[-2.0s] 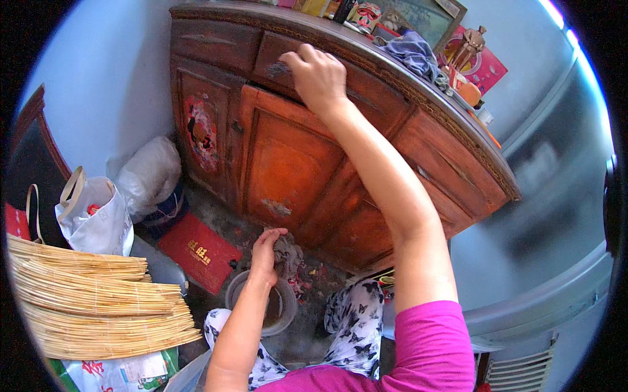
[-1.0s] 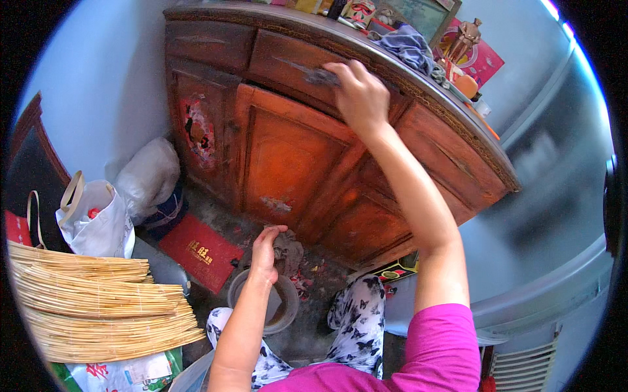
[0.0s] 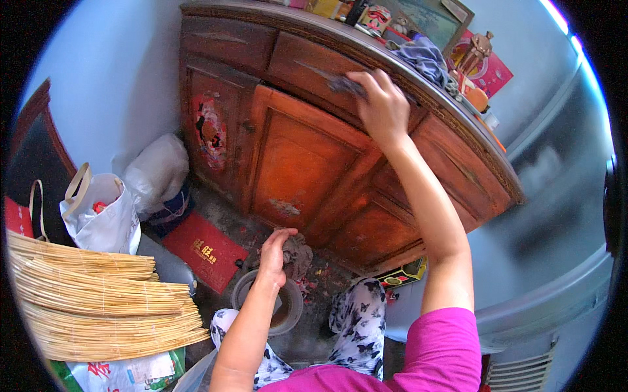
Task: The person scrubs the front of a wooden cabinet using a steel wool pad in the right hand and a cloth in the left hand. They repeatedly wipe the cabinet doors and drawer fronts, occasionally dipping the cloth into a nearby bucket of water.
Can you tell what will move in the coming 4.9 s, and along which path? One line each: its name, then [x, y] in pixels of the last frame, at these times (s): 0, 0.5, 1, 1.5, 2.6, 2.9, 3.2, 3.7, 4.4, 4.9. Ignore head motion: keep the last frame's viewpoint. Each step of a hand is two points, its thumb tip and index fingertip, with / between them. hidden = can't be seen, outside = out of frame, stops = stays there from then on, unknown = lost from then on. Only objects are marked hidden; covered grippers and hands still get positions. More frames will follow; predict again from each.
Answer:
steel wool pad: [346, 86] [281, 65] [378, 117] [342, 235] [349, 249] [351, 249] [350, 245] [364, 246] [350, 241] [358, 244]
gray cleaning cloth: [297, 255] [295, 249] [294, 247] [255, 98] [261, 43] [345, 90] [366, 100] [287, 53] [252, 74] [306, 121]
left hand: [286, 232]/[295, 231] [284, 224]/[293, 224] [280, 224]/[281, 218] [256, 87]/[246, 79] [276, 33]/[256, 41] [362, 105]/[357, 89] [363, 106]/[375, 94] [293, 59]/[283, 52] [265, 69]/[258, 70] [311, 125]/[295, 101]
right hand: [360, 94]/[353, 76] [293, 63]/[279, 57] [393, 125]/[385, 103] [340, 242]/[344, 224] [345, 253]/[350, 240] [345, 252]/[350, 239] [344, 248]/[349, 237] [359, 248]/[363, 238] [346, 240]/[349, 231] [355, 242]/[357, 235]

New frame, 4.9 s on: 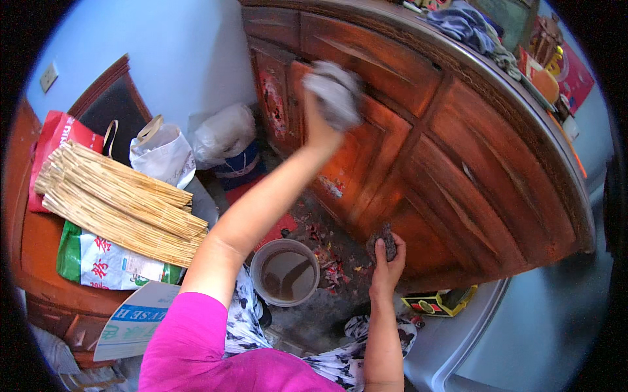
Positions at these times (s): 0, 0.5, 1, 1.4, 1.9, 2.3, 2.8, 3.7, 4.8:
steel wool pad: [384, 244] [385, 241] [390, 191] [365, 62] [358, 65] [331, 49] [331, 51] [325, 33] [344, 38]
gray cleaning cloth: [335, 94] [390, 134] [307, 198] [300, 197] [295, 205] [292, 199] [298, 204] [289, 199] [296, 206]
left hand: [339, 98]/[325, 75] [390, 151]/[390, 124] [302, 192]/[303, 186] [298, 186]/[306, 186] [295, 191]/[310, 192] [290, 188]/[300, 188] [296, 195]/[306, 195] [291, 188]/[300, 189] [295, 192]/[303, 191]
right hand: [379, 240]/[387, 234] [380, 242]/[392, 234] [388, 199]/[393, 186] [381, 65]/[357, 48] [366, 63]/[348, 53] [343, 47]/[327, 38] [347, 47]/[335, 41] [337, 28]/[316, 23] [361, 37]/[338, 29]

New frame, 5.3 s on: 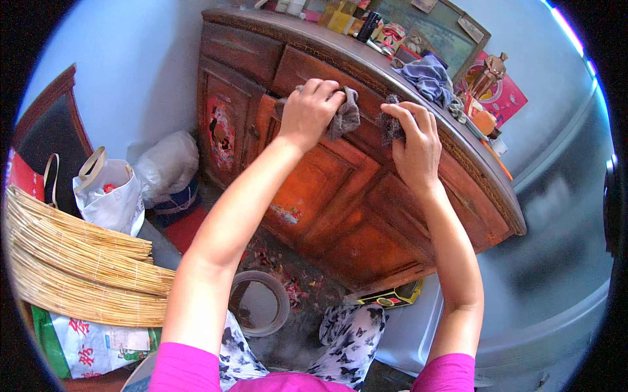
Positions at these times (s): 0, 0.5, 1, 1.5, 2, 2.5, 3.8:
steel wool pad: [391, 122] [400, 117] [364, 95] [354, 95] [297, 59] [300, 49] [308, 58]
gray cleaning cloth: [339, 114] [341, 118] [347, 122] [337, 122] [291, 251] [281, 241] [275, 242]
left hand: [333, 104]/[339, 93] [342, 100]/[343, 96] [331, 106]/[332, 99] [323, 113]/[330, 102] [298, 247]/[293, 230] [289, 238]/[282, 223] [282, 239]/[274, 227]
right hand: [402, 136]/[387, 106] [408, 126]/[402, 97] [373, 95]/[358, 77] [366, 95]/[352, 83] [311, 61]/[296, 46] [307, 53]/[298, 38] [322, 64]/[308, 49]

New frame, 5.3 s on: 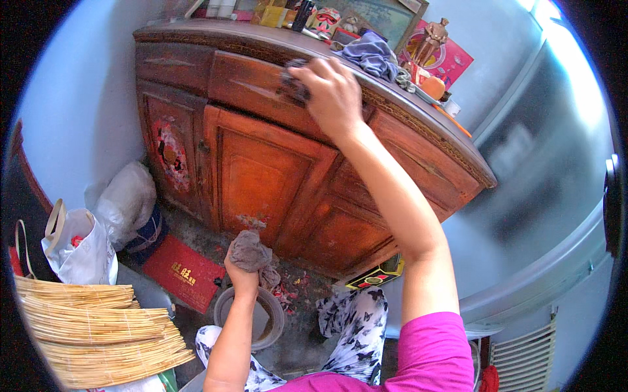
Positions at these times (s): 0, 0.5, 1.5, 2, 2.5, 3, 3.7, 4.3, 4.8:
steel wool pad: [295, 81] [327, 89] [323, 87] [328, 92] [339, 92] [352, 96] [308, 85] [351, 107] [227, 61]
right hand: [317, 88]/[299, 71] [343, 95]/[326, 76] [343, 94]/[330, 76] [346, 97]/[332, 79] [357, 102]/[342, 79] [367, 105]/[351, 82] [322, 85]/[303, 67] [364, 110]/[344, 88] [240, 59]/[220, 53]

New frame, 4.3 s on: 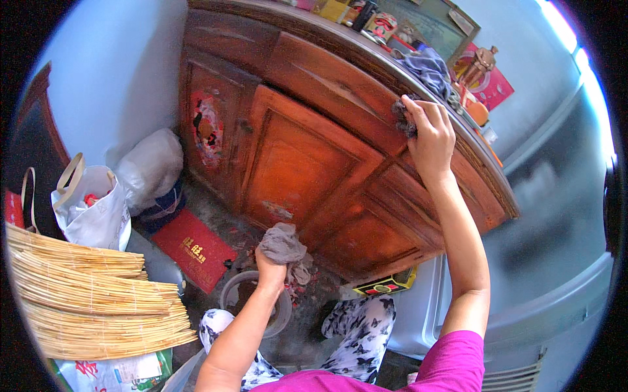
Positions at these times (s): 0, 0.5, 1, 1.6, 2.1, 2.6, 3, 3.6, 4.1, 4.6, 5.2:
steel wool pad: [405, 116] [287, 43] [280, 48] [270, 96] [270, 101] [299, 71] [320, 260] [322, 278] [324, 276] [320, 275] [320, 282]
gray cleaning cloth: [286, 248] [278, 243] [285, 244] [279, 244] [276, 243] [267, 232] [248, 104] [370, 98] [257, 35] [349, 154] [354, 94]
left hand: [286, 238]/[287, 227] [280, 233]/[279, 224] [286, 231]/[286, 224] [279, 232]/[278, 223] [276, 230]/[276, 221] [254, 226]/[260, 220] [262, 99]/[249, 92] [365, 114]/[372, 86] [254, 44]/[257, 31] [321, 158]/[334, 132] [365, 119]/[366, 88]
right hand: [416, 121]/[403, 96] [301, 44]/[281, 34] [290, 43]/[276, 36] [273, 79]/[269, 76] [273, 86]/[269, 82] [304, 69]/[291, 58] [317, 255]/[316, 248] [313, 275]/[312, 267] [314, 272]/[314, 264] [314, 272]/[313, 263] [312, 277]/[311, 268]

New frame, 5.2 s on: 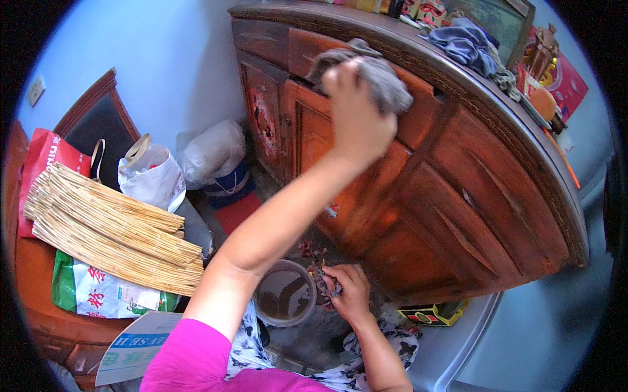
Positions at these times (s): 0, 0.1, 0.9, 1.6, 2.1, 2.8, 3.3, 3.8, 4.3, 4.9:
steel wool pad: [333, 286] [330, 283] [336, 281] [343, 292] [335, 290] [326, 283] [335, 282] [389, 108] [310, 44] [318, 47]
gray cleaning cloth: [367, 78] [408, 104] [303, 35] [294, 44] [323, 58] [323, 79] [358, 91] [308, 235] [293, 229] [287, 229]
left hand: [388, 107]/[376, 69] [411, 133]/[410, 95] [314, 49]/[314, 32] [290, 40]/[298, 33] [304, 55]/[315, 40] [309, 77]/[314, 54] [340, 102]/[347, 73] [305, 224]/[311, 221] [288, 215]/[296, 213] [281, 213]/[293, 210]
right hand: [328, 279]/[327, 268] [326, 278]/[323, 266] [334, 274]/[333, 264] [338, 287]/[337, 276] [331, 286]/[330, 276] [327, 281]/[322, 267] [331, 275]/[330, 267] [399, 115]/[387, 93] [326, 34]/[304, 30] [336, 38]/[316, 37]

